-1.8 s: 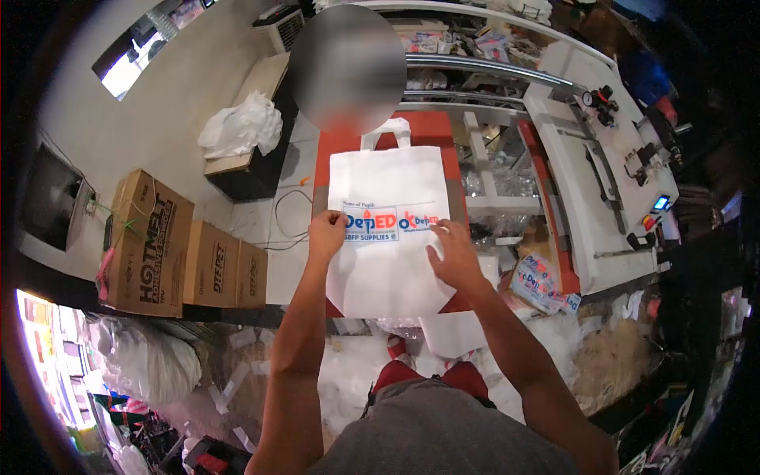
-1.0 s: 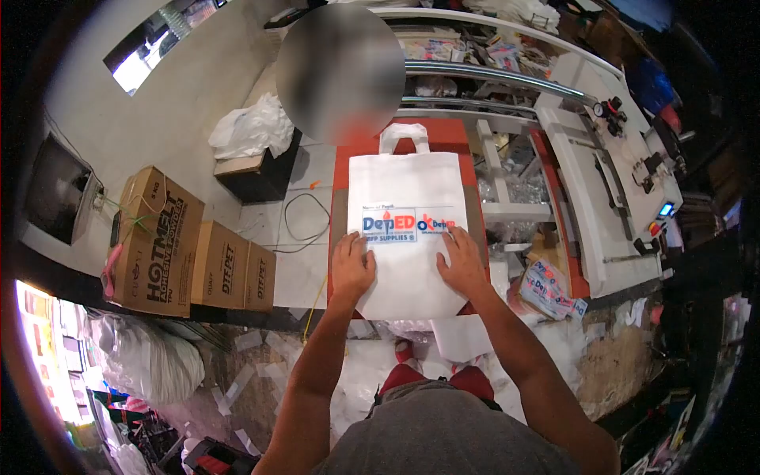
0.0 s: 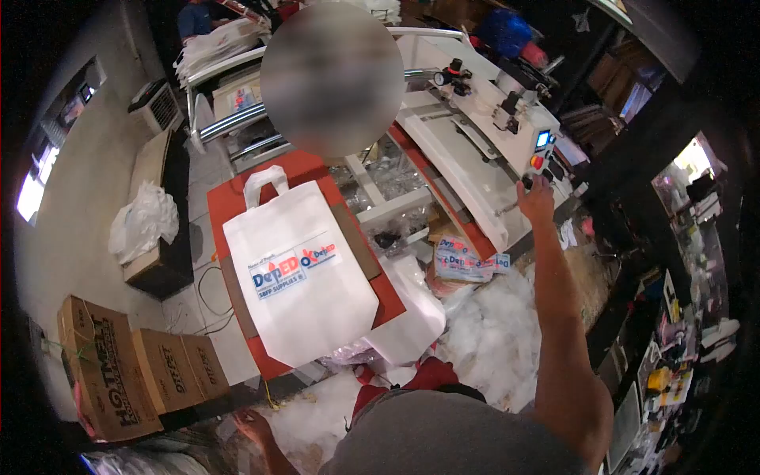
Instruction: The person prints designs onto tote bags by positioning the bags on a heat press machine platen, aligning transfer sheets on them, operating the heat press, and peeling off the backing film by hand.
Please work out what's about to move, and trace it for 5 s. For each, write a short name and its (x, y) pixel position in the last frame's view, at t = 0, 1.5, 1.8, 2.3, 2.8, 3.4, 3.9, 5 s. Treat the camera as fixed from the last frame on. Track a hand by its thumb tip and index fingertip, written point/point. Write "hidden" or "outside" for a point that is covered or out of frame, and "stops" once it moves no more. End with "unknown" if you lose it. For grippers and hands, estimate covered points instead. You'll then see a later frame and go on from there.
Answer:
white heat press head: (489, 142) (286, 229) (277, 231) stops
logo transfer film: hidden (482, 178) (482, 178) (482, 178) (484, 182) (391, 194) (465, 343) hidden
white tote bag: hidden hidden hidden hidden hidden (397, 304) (397, 304) (508, 317)
left hand: (246, 406)/(241, 406) (457, 435)/(460, 436) (476, 438)/(474, 440) (493, 284)/(490, 283) (520, 179)/(513, 172) (402, 171)/(392, 179) (491, 357)/(487, 361) (463, 345)/(438, 344)
right hand: (521, 180)/(530, 176) (355, 307)/(332, 284) (461, 310)/(448, 294) (536, 287)/(537, 286) (551, 272)/(551, 276) (545, 265)/(544, 267) (473, 292)/(475, 290) (513, 299)/(494, 282)

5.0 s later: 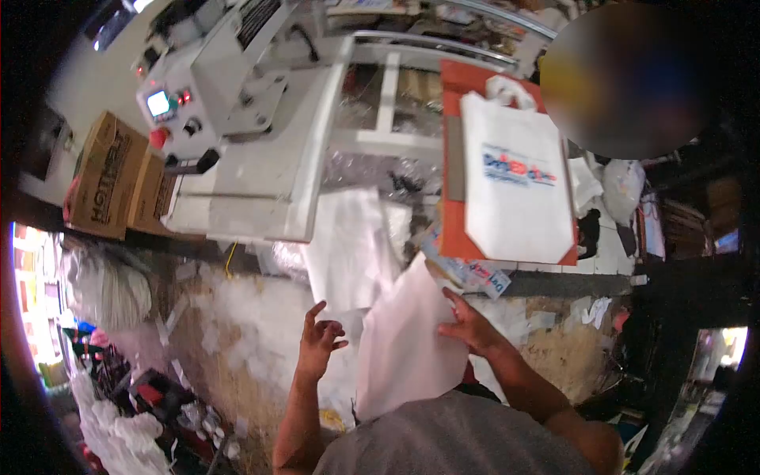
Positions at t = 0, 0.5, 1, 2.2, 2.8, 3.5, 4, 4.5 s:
white tote bag: (410, 338) (455, 293) (683, 58) (527, 180) (519, 180) stops
logo transfer film: hidden hidden hidden hidden (484, 288) (542, 304) (514, 166) (512, 168)
left hand: (341, 324)/(326, 304) (395, 357)/(382, 335) unknown
right hand: (435, 325)/(440, 290) (522, 298)/(513, 239) unknown

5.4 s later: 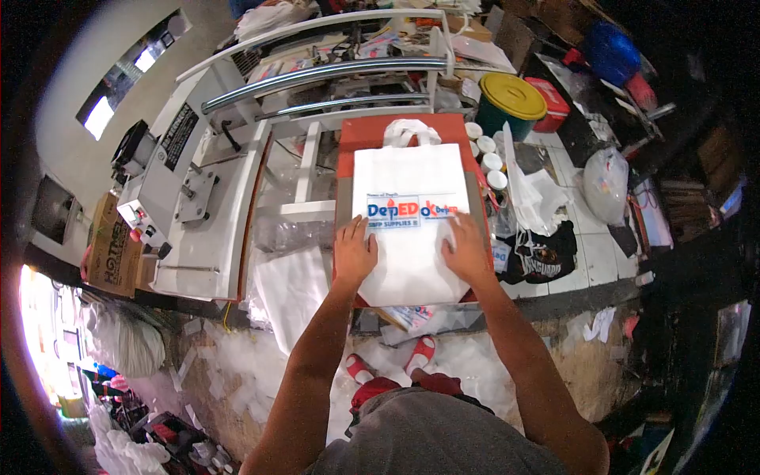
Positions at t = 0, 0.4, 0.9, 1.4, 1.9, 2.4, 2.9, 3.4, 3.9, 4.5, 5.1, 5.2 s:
white heat press head: (184, 199) (184, 199) (190, 192) (239, 195) (340, 178) (416, 165) (425, 171) (443, 179) stops
white tote bag: (291, 291) (291, 291) (291, 291) (291, 291) (291, 291) (291, 291) (291, 291) (291, 291) (291, 291) (291, 291) (302, 304) (301, 304)
left hand: (368, 234)/(364, 217) (187, 251)/(171, 248) (179, 237)/(171, 241) (233, 308)/(224, 294) (291, 449)/(293, 452) (259, 417)/(262, 419) (239, 368)/(239, 367) (197, 249)/(196, 241) (188, 222)/(188, 220) (223, 349)/(222, 350) (230, 404)/(230, 403) (232, 405)/(232, 403)
right hand: (451, 238)/(455, 214) (541, 297)/(546, 289) (543, 335)/(548, 332) (371, 280)/(370, 262) (286, 261)/(298, 247) (355, 248)/(380, 242) (372, 249)/(375, 237) (219, 252)/(229, 233) (224, 254)/(236, 234) (282, 273)/(295, 269) (331, 324)/(342, 319) (332, 323)/(340, 321)

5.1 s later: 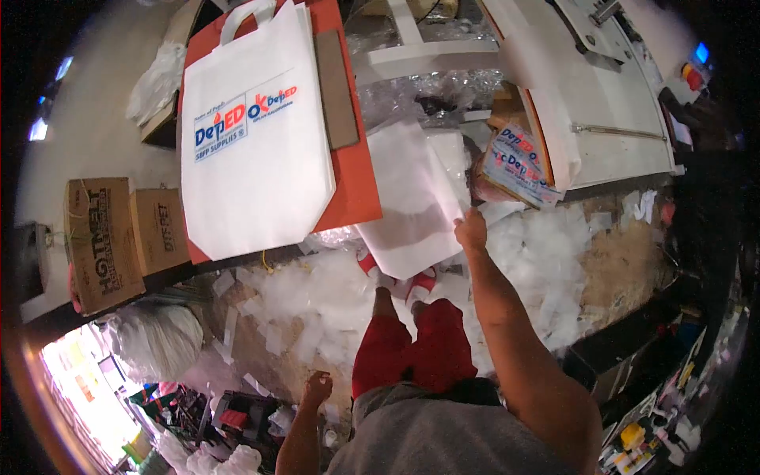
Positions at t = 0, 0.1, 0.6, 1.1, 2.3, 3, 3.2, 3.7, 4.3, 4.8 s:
white tote bag: (410, 199) (410, 200) (436, 256) (381, 463) (251, 128) stops
logo transfer film: hidden hidden hidden hidden hidden hidden hidden hidden (515, 156) (500, 151)
left hand: (331, 374)/(329, 371) (339, 376)/(336, 372) (360, 306)/(374, 300) (214, 407)/(177, 345) (183, 175)/(173, 154) (207, 93)/(197, 72) (209, 201)/(197, 167) (195, 232)/(178, 213) (269, 334)/(270, 332) (355, 323)/(354, 318)
right hand: (454, 218)/(467, 207) (458, 215)/(466, 210) (485, 268)/(480, 232) (622, 392)/(656, 282) (292, 113)/(292, 85) (263, 132)/(271, 88) (265, 134)/(271, 87) (257, 135)/(269, 90) (505, 193)/(509, 187) (508, 135)/(512, 132)

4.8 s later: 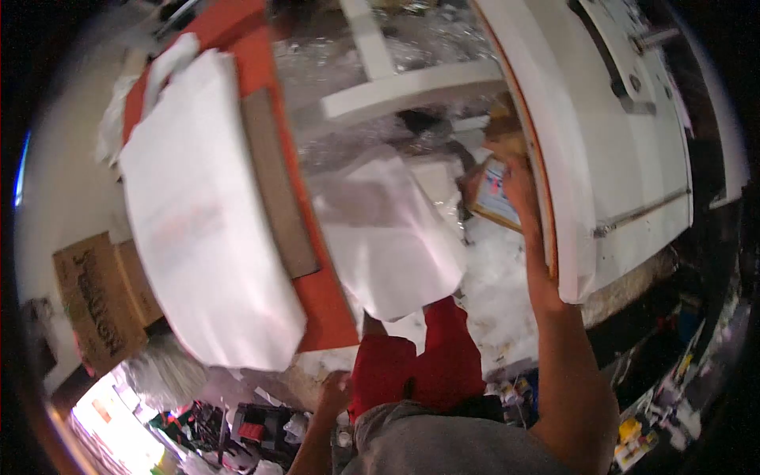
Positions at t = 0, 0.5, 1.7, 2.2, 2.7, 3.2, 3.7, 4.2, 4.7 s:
white heat press head: (617, 101) (617, 101) (617, 101) (617, 101) (632, 14) outside (324, 5) (135, 170) (117, 194)
logo transfer film: (496, 190) (339, 458) (162, 252) (156, 254) (156, 254) (156, 254) (156, 254) hidden hidden
left hand: (352, 377)/(350, 371) (296, 401)/(300, 391) (162, 295)/(145, 277) (144, 306)/(128, 292) (218, 361)/(218, 360) (266, 363)/(268, 361) (272, 354)/(273, 349) (369, 393)/(368, 390) (398, 407)/(403, 407)
right hand: (506, 167)/(510, 161) (358, 423)/(353, 397) (217, 278)/(201, 236) (214, 291)/(189, 255) (697, 174)/(717, 175) (674, 196)/(697, 186) (342, 474)/(384, 455) (190, 438)/(156, 423) outside/(410, 470)

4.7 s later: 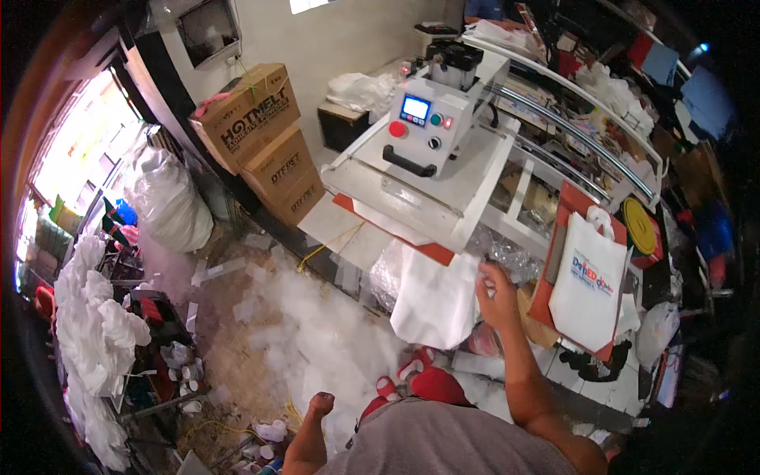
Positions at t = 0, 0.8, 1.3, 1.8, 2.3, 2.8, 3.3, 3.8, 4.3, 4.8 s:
logo transfer film: (591, 274) (591, 274) (589, 278) (525, 232) hidden hidden hidden hidden hidden hidden
white tote bag: (433, 299) (433, 299) (433, 299) (433, 299) (433, 299) (433, 299) (448, 300) (457, 295) (503, 342) (682, 226)
left hand: (329, 395)/(329, 400) (554, 311)/(556, 305) (616, 300)/(617, 293) (531, 215)/(524, 215) (458, 394)/(449, 393) (399, 398)/(394, 400) (365, 415)/(361, 418) (409, 371)/(403, 371) (443, 299)/(433, 281) (636, 204)/(646, 185)
right hand: (478, 280)/(481, 264) (622, 318)/(629, 313) (614, 314)/(625, 308) (613, 314)/(623, 308) (619, 314)/(626, 309) (462, 324)/(474, 322) (471, 322)/(477, 321) (482, 312)/(484, 310) (554, 315)/(557, 295) (689, 276)/(694, 264)

